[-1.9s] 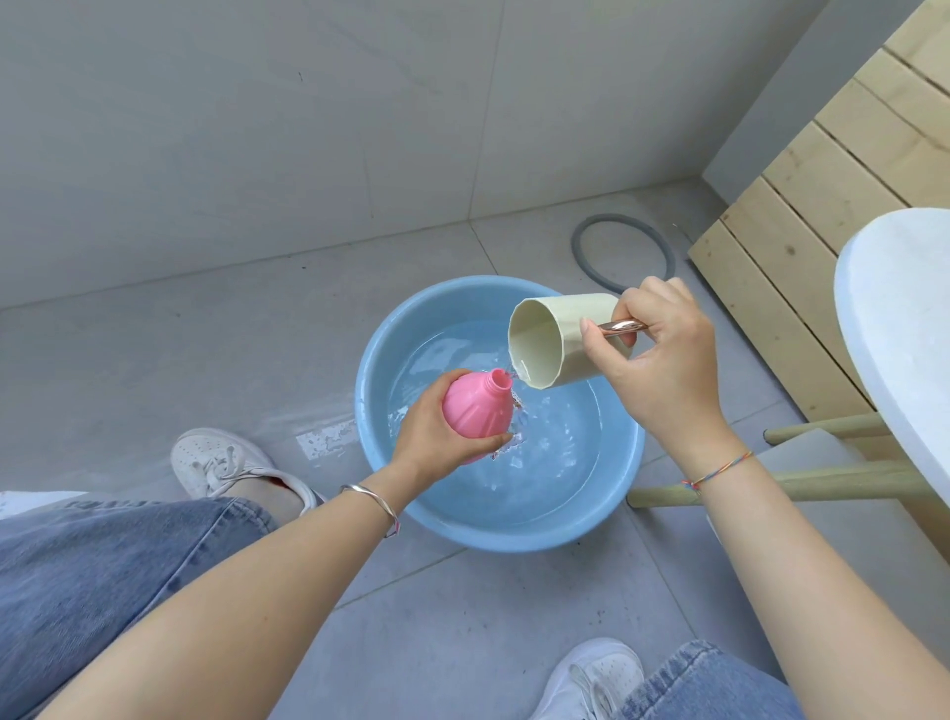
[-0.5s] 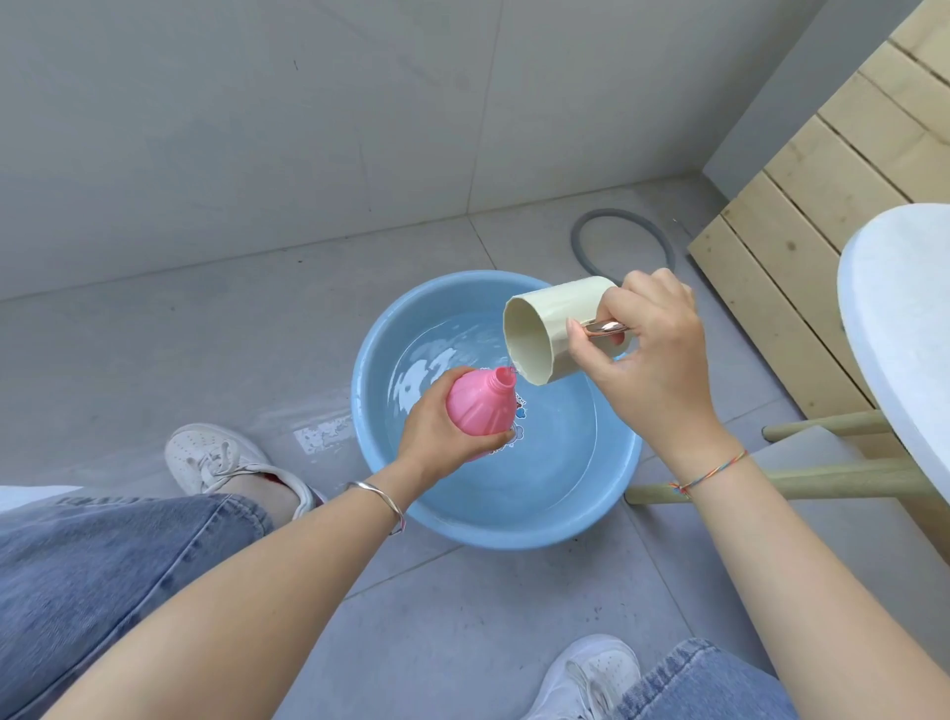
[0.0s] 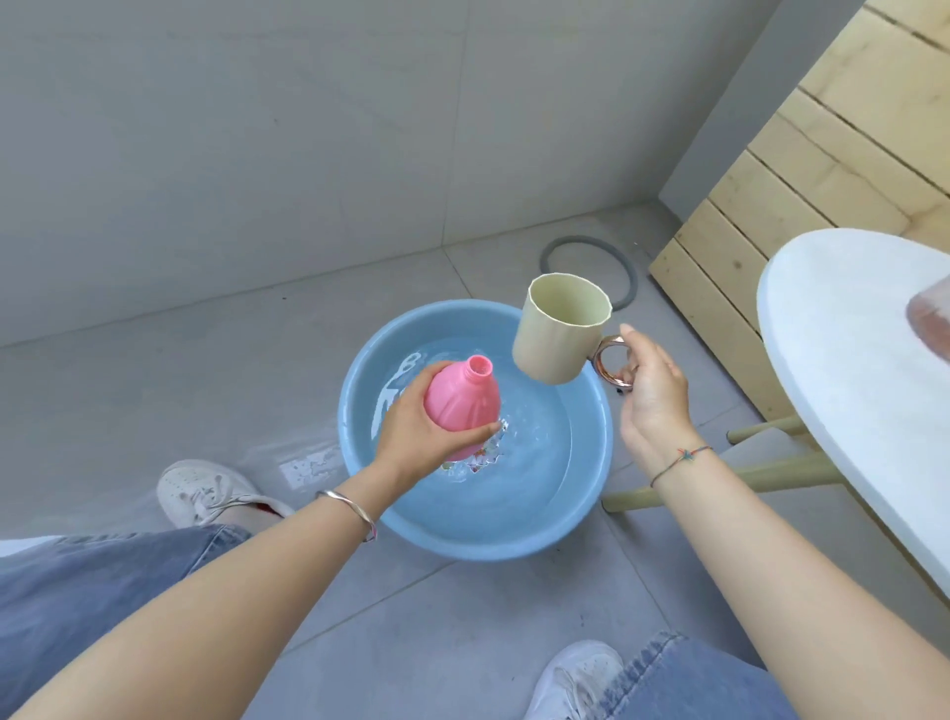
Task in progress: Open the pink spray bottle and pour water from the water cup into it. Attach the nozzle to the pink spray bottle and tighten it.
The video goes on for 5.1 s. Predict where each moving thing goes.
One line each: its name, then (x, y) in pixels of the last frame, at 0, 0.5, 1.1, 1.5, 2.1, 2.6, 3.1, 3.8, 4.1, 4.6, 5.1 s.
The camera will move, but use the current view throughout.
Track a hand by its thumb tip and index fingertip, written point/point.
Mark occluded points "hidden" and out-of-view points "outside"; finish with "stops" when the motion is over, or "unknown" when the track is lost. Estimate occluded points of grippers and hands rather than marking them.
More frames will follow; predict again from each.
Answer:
pink spray bottle: (462, 399) (617, 310) outside outside outside outside outside outside outside outside outside
cream mug with metal ring handle: (561, 328) (882, 203) outside outside outside stops
left hand: (501, 428)/(463, 367) (669, 353)/(624, 249) outside outside outside outside outside outside outside outside outside
right hand: (619, 324)/(632, 351) outside outside outside outside outside unknown

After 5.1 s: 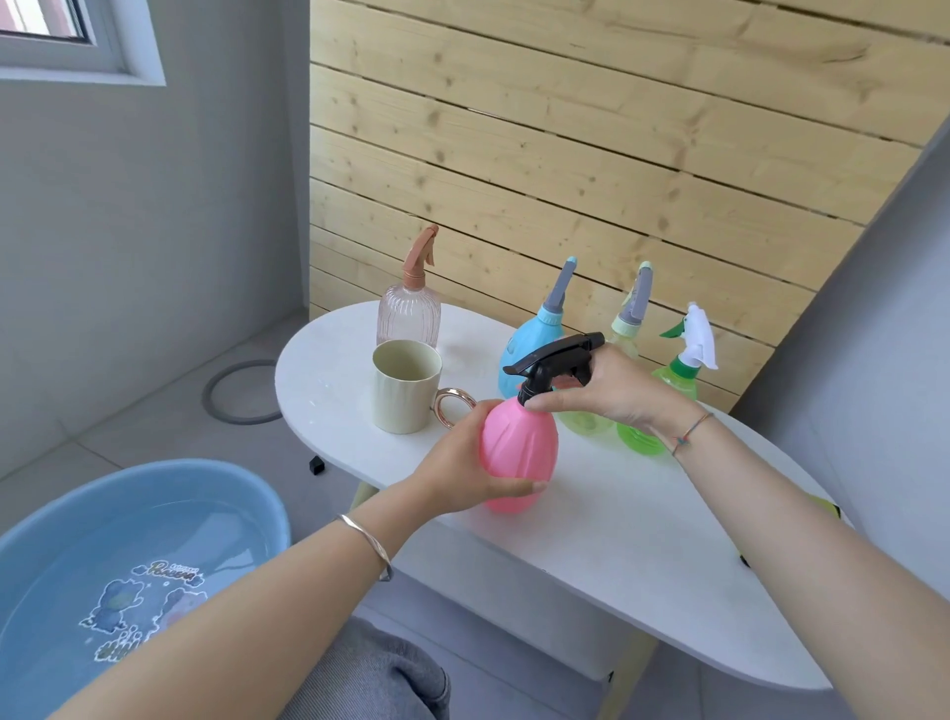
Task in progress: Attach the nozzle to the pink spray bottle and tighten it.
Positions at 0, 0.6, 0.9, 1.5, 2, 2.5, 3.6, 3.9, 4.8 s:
pink spray bottle: (518, 451) (521, 453) (520, 453) (523, 452) (524, 452) (524, 451) (522, 452) (529, 455) (556, 455)
black spray nozzle: (554, 362) (561, 367) (562, 371) (531, 362) (556, 367) (560, 389) (533, 380) (540, 373) (587, 367)
left hand: (537, 482)/(511, 404) (540, 487)/(522, 410) (542, 488)/(519, 407) (540, 484)/(517, 406) (543, 484)/(517, 406) (545, 483)/(516, 407) (547, 488)/(523, 417) (543, 479)/(517, 405) (578, 476)/(551, 412)
right hand: (528, 404)/(522, 375) (535, 407)/(528, 377) (523, 396)/(527, 382) (550, 422)/(562, 357) (541, 415)/(570, 387) (636, 402)/(596, 387) (525, 407)/(528, 379) (543, 418)/(534, 395) (569, 414)/(559, 384)

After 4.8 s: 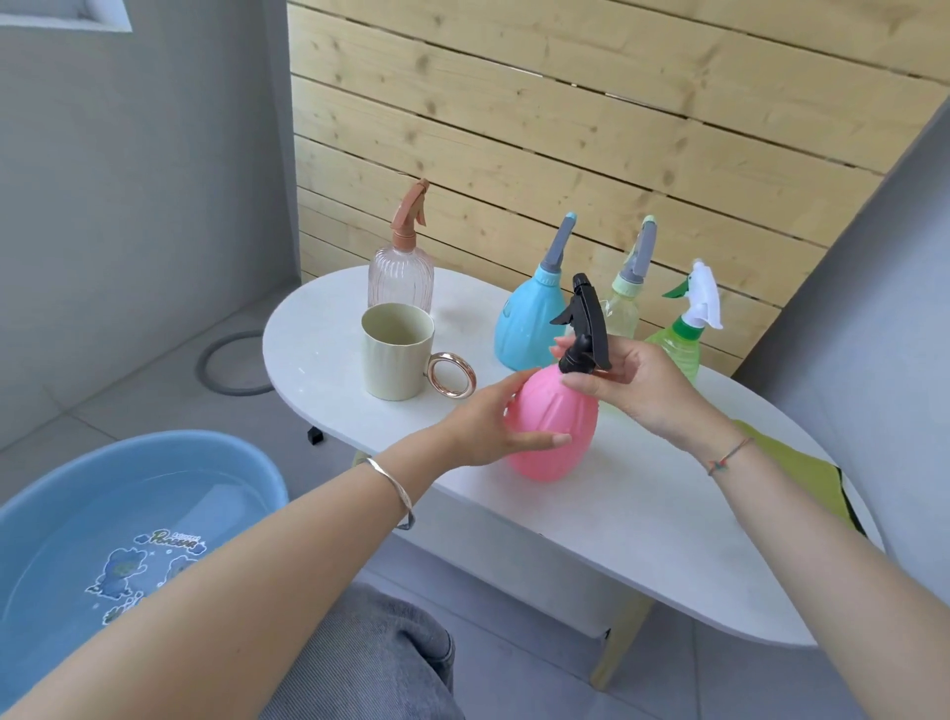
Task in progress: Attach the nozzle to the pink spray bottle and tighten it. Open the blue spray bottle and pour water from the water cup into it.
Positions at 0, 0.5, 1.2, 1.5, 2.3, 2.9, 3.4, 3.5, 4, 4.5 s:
pink spray bottle: (552, 420) (532, 273) (458, 299) stops
black spray nozzle: (585, 327) (584, 153) (481, 222) stops
blue spray bottle: (530, 324) (530, 324) (530, 324) (530, 324) (508, 278) (543, 255) (560, 295) (547, 289) (552, 310) (517, 410)
grey and blue spray nozzle: (558, 245) (558, 245) (558, 245) (558, 245) (558, 236) (616, 187) (607, 195) (604, 202) (591, 214) (675, 183)
left hand: (575, 441)/(549, 377) (415, 228)/(397, 210) (423, 276)/(395, 247) (426, 276)/(393, 240) (497, 292)/(453, 221) (562, 334)/(568, 331) (524, 291)/(558, 324) (546, 270)/(565, 309) (585, 322)/(563, 311) (548, 390)/(542, 406)
right hand: (566, 378)/(556, 347) (544, 199)/(553, 179) (458, 252)/(462, 241) (456, 252)/(462, 239) (528, 268)/(539, 257) (605, 220)/(573, 225) (601, 233)/(577, 232) (589, 238)/(574, 235) (585, 248)/(579, 251) (684, 202)/(681, 204)

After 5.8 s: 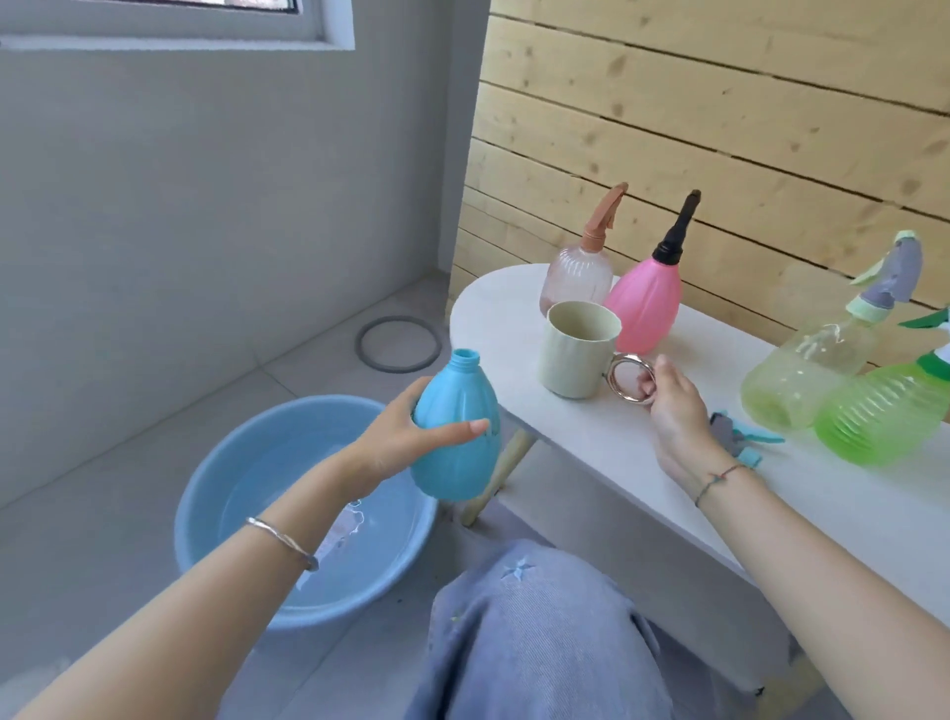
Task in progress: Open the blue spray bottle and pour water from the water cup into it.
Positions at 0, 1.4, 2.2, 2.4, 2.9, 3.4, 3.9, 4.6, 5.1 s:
cream mug with metal ring handle: (579, 349) (316, 494) (290, 470) (281, 448) (278, 440) (279, 436) (275, 427) (267, 429) (259, 427)
blue spray bottle: (454, 428) (244, 517) (243, 518) (255, 515) (275, 507) (285, 508) (289, 512) (298, 511) (298, 509)
left hand: (485, 428)/(466, 390) (271, 509)/(242, 492) (270, 516)/(237, 496) (282, 518)/(250, 488) (305, 514)/(272, 481) (316, 518)/(277, 480) (318, 520)/(279, 487) (325, 520)/(286, 488) (326, 515)/(290, 486)
right hand: (659, 357)/(639, 371) (354, 486)/(370, 487) (359, 457)/(375, 463) (354, 427)/(379, 432) (355, 409)/(380, 413) (350, 404)/(378, 407) (346, 397)/(376, 398) (335, 400)/(361, 400) (324, 404)/(347, 402)

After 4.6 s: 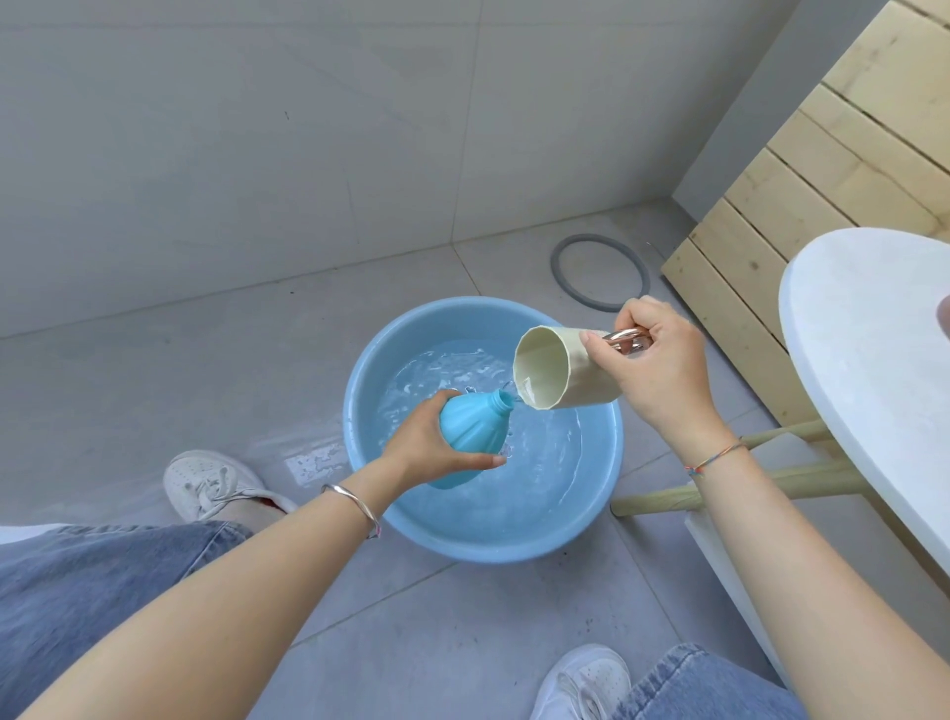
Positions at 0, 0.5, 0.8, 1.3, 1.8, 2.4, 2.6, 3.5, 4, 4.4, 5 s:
cream mug with metal ring handle: (566, 368) (563, 361) (559, 354) (540, 353) (544, 387) (524, 465) (520, 466) (544, 366) (551, 367) (557, 360) (555, 355)
blue spray bottle: (473, 432) (477, 432) (476, 434) (473, 434) (445, 432) (431, 433) (430, 430) (456, 420) (460, 424) (459, 429) (459, 433)
left hand: (503, 460)/(465, 398) (510, 458)/(471, 399) (507, 459)/(471, 402) (507, 459)/(470, 404) (478, 451)/(442, 402) (462, 451)/(428, 403) (461, 449)/(428, 404) (489, 443)/(453, 388) (495, 449)/(455, 392) (491, 453)/(452, 395) (494, 458)/(452, 400)
right hand: (587, 333)/(627, 350) (574, 334)/(612, 347) (567, 333)/(605, 344) (543, 345)/(577, 354) (572, 353)/(598, 386) (528, 445)/(554, 463) (533, 448)/(557, 466) (595, 340)/(633, 371) (586, 337)/(635, 369) (589, 331)/(635, 361) (578, 332)/(621, 353)

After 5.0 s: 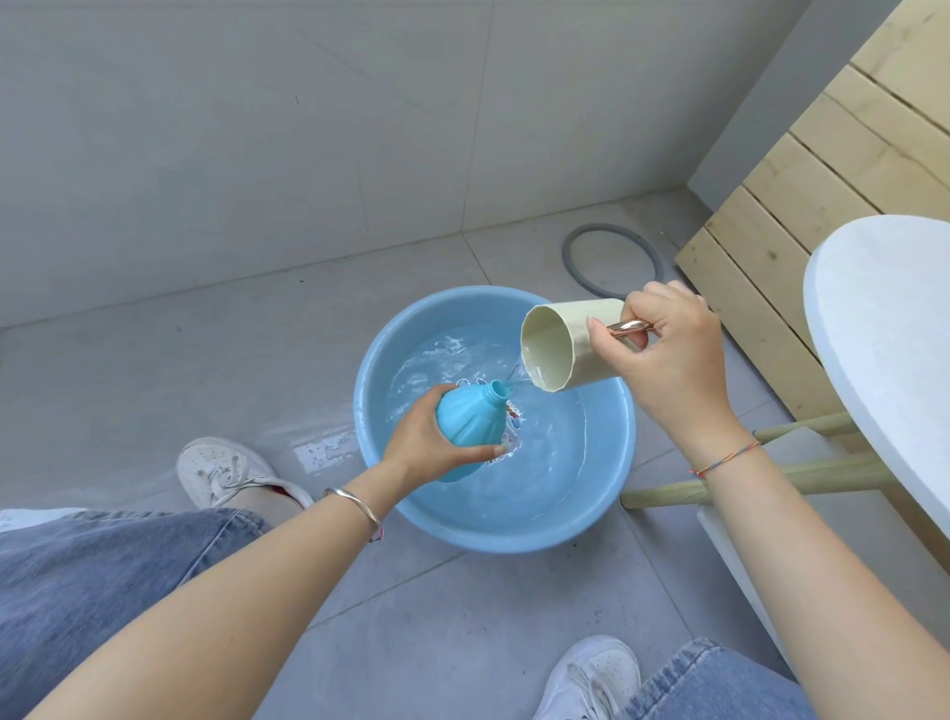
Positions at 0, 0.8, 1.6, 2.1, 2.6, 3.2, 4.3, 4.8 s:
cream mug with metal ring handle: (572, 344) (554, 339) (551, 429) (538, 443) (533, 400) (556, 357) (561, 352) (559, 346)
blue spray bottle: (471, 423) (482, 426) (457, 423) (446, 423) (445, 418) (464, 412) (470, 425) (473, 426)
left hand: (506, 449)/(463, 390) (517, 450)/(477, 395) (491, 444)/(453, 395) (478, 444)/(441, 395) (479, 439)/(441, 391) (499, 437)/(458, 379) (506, 449)/(462, 393) (505, 450)/(465, 394)
right hand: (594, 321)/(639, 343) (564, 331)/(597, 355) (558, 411)/(575, 427) (542, 440)/(560, 450) (579, 387)/(598, 408) (600, 331)/(635, 364) (590, 337)/(624, 359) (576, 336)/(611, 353)

